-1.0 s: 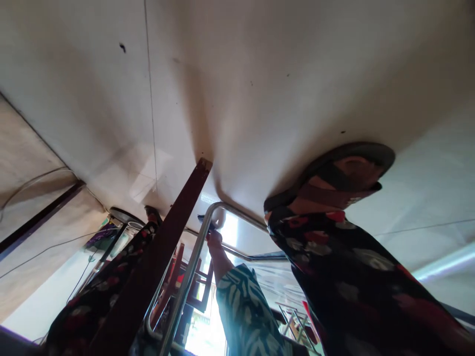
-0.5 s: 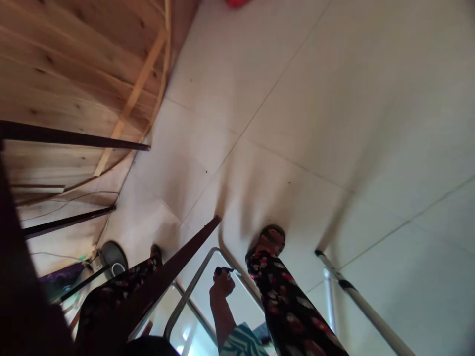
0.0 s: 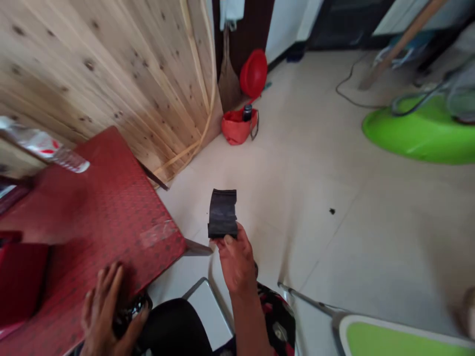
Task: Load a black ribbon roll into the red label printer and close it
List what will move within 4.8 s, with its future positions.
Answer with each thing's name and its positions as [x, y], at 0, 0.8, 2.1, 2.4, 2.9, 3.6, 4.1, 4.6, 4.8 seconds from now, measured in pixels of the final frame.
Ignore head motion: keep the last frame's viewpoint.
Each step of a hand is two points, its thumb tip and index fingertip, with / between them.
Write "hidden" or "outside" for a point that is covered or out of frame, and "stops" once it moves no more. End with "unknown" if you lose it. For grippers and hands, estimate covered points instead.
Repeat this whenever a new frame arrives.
black ribbon roll: [223, 216] outside hidden hidden hidden outside outside outside outside
left hand: [136, 308]/[120, 272] outside outside outside outside outside outside [6, 281]/[24, 266] outside
right hand: [225, 235]/[226, 224] outside outside outside outside outside [58, 262]/[59, 255] [41, 280]/[42, 272] [28, 300]/[22, 283]

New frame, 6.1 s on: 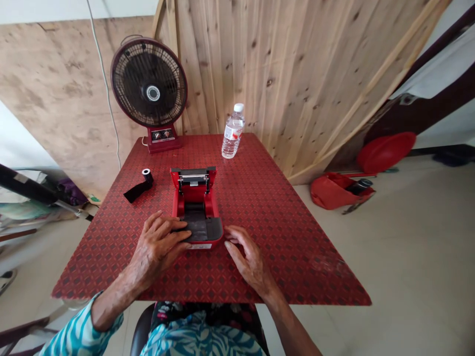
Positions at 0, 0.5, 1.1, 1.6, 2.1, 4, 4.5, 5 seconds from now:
black ribbon roll: [194, 213] [194, 213] hidden hidden hidden hidden [197, 209] [148, 194]
left hand: [187, 242]/[190, 235] [188, 245]/[194, 245] [187, 250]/[194, 245] [171, 234]/[177, 215] [167, 224]/[167, 214] unknown
right hand: [229, 243]/[223, 231] [231, 202]/[225, 191] [215, 203]/[213, 202] [216, 205]/[213, 192] [219, 206]/[214, 200] stops

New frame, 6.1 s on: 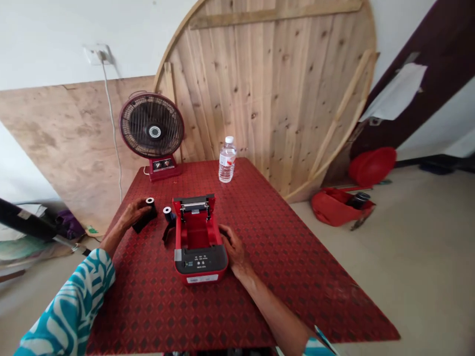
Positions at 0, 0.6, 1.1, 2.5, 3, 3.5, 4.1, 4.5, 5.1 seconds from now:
black ribbon roll: [151, 206] [195, 232] [196, 239] hidden hidden hidden [197, 235] stops
left hand: [154, 208]/[150, 202] [196, 237]/[202, 228] [198, 238]/[203, 231] [194, 287]/[196, 268] [186, 273]/[186, 246] [180, 253]/[179, 232] [180, 256]/[181, 228] [185, 247]/[188, 239] [197, 234]/[203, 228]

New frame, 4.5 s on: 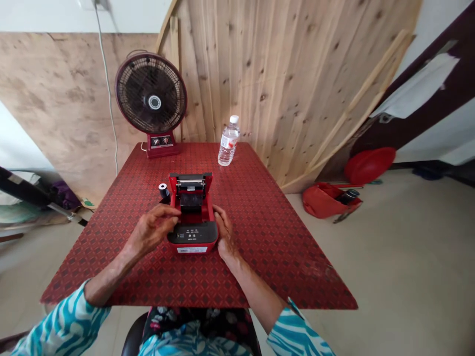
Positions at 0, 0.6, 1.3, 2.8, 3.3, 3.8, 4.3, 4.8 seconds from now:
black ribbon roll: [163, 192] [163, 192] [163, 192] [189, 209] [187, 212] [192, 216] stops
black ribbon roll: [191, 208] [190, 209] [152, 166] [163, 178] stops
left hand: [178, 219]/[182, 213] [191, 210]/[197, 205] [157, 169]/[152, 162] [189, 214]/[193, 205] [190, 212]/[196, 210] [187, 227]/[191, 227] [189, 242]/[196, 241] [188, 248]/[195, 239]
right hand: [216, 213]/[211, 206] [215, 212]/[209, 205] [215, 212]/[210, 206] [215, 212]/[209, 205] [214, 213]/[209, 205] [214, 213]/[210, 205] [217, 190]/[212, 184] [214, 208]/[209, 207]

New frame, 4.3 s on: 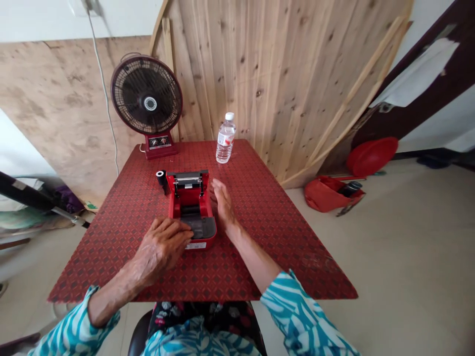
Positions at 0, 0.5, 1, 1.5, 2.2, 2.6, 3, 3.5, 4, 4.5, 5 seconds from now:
black ribbon roll: [190, 212] [190, 212] [190, 212] [190, 212] [190, 212] [190, 214] [189, 212] [136, 174] [146, 176] [152, 182] [152, 182]
black ribbon roll: [161, 178] [161, 178] [161, 178] [161, 178] [161, 178] [161, 178] [161, 178] [161, 178] [161, 178] [160, 177] [151, 166]
left hand: [187, 239]/[194, 237] [186, 245]/[193, 236] [176, 237]/[179, 216] [170, 222]/[171, 204] [170, 223]/[172, 201] [190, 210]/[198, 212] [191, 215]/[198, 215] [139, 175]/[139, 166] [151, 178]/[147, 171] [155, 177]/[157, 173] [151, 168]/[151, 163]
right hand: [214, 187]/[210, 181] [211, 204]/[207, 204] [212, 209]/[208, 198] [214, 209]/[211, 202] stops

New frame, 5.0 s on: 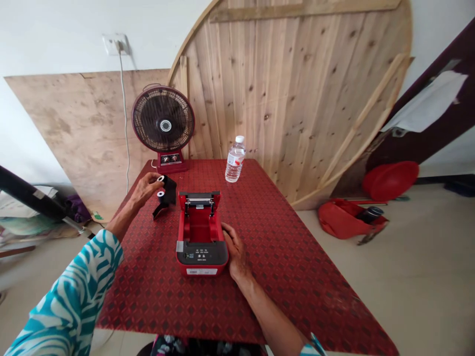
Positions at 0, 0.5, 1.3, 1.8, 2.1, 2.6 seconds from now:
black ribbon roll: [164, 183] [200, 232] [195, 233] [191, 228] [196, 230] [201, 230]
left hand: [163, 184]/[163, 180] [190, 230]/[193, 221] [187, 232]/[193, 232] [181, 225]/[184, 212] [194, 232]/[201, 223] [204, 234]/[208, 227]

